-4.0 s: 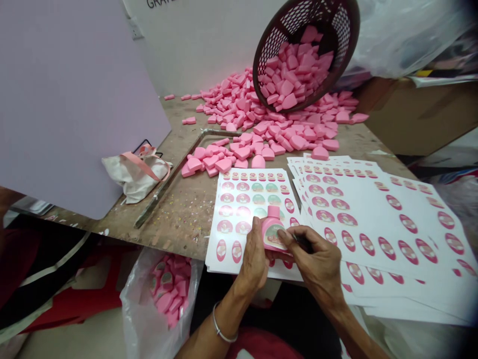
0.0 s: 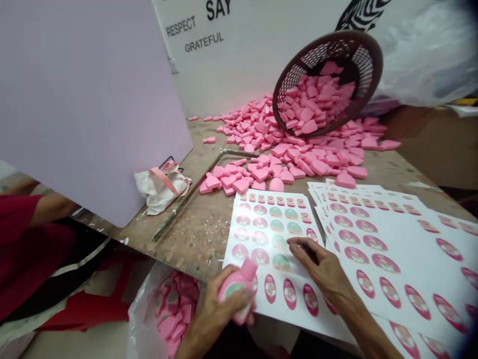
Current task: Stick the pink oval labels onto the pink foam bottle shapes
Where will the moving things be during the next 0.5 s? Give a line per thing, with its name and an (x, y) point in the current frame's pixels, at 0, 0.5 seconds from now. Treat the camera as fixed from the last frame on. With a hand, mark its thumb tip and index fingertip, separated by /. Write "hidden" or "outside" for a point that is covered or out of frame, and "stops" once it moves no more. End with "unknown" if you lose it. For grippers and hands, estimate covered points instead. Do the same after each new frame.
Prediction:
left hand: (252, 289)/(250, 288) (242, 196)/(238, 188)
right hand: (290, 244)/(288, 244) (308, 242)/(300, 243)

